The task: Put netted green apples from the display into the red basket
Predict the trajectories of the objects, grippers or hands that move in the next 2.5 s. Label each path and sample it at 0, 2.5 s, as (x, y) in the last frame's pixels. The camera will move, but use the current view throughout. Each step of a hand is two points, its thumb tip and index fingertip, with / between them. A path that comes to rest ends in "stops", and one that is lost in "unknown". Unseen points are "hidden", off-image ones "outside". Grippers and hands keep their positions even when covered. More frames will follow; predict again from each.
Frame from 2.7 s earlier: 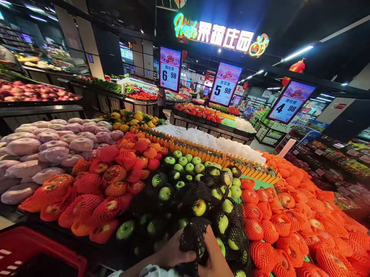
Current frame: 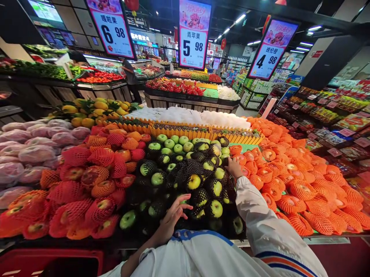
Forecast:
left hand: (180, 206)/(189, 198) (177, 197)/(189, 197)
right hand: (225, 166)/(229, 158) (224, 146)/(231, 146)

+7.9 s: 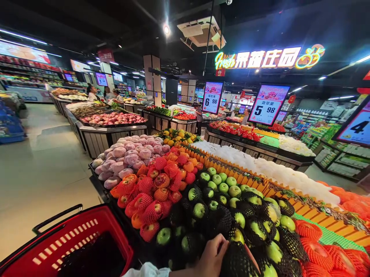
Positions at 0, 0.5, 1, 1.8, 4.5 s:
green apple: (237, 262) (238, 270) outside (318, 244) hidden

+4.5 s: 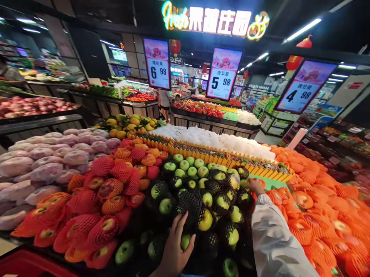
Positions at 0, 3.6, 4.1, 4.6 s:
green apple: hidden (199, 254) (203, 261) (198, 235)
left hand: (189, 234)/(187, 214) (198, 255)/(199, 230) (197, 275)/(206, 252) (186, 241)/(193, 226)

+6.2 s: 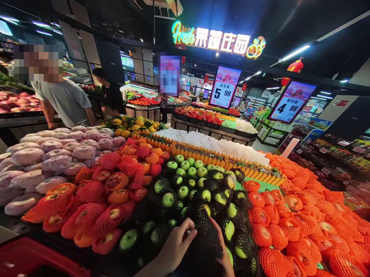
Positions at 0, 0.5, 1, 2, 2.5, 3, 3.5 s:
green apple: (203, 240) (209, 240) (256, 185) hidden hidden hidden hidden
black foam fruit net: hidden hidden hidden hidden hidden (205, 245) (201, 235)
left hand: (197, 229)/(193, 237) (194, 231)/(195, 226) outside/(198, 264) (202, 259)/(204, 256) (190, 261)/(199, 258) (201, 249)/(197, 243) (193, 236)/(191, 217)
right hand: (215, 250)/(211, 221) (213, 243)/(212, 220) (252, 186)/(257, 182) (237, 181)/(240, 181) (239, 179)/(243, 177) (216, 243)/(211, 217) (210, 239)/(207, 231)

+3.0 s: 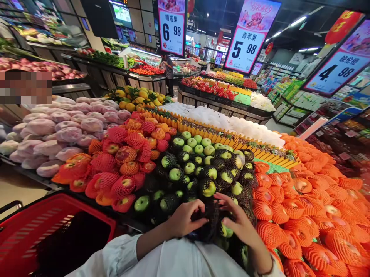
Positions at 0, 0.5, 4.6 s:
black foam fruit net: (209, 219) (206, 210) (213, 195)
left hand: (205, 220)/(201, 215) (198, 210)/(197, 193) (207, 182)/(215, 195)
right hand: (220, 219)/(217, 195) (215, 214)/(212, 207) (222, 228)/(240, 208)

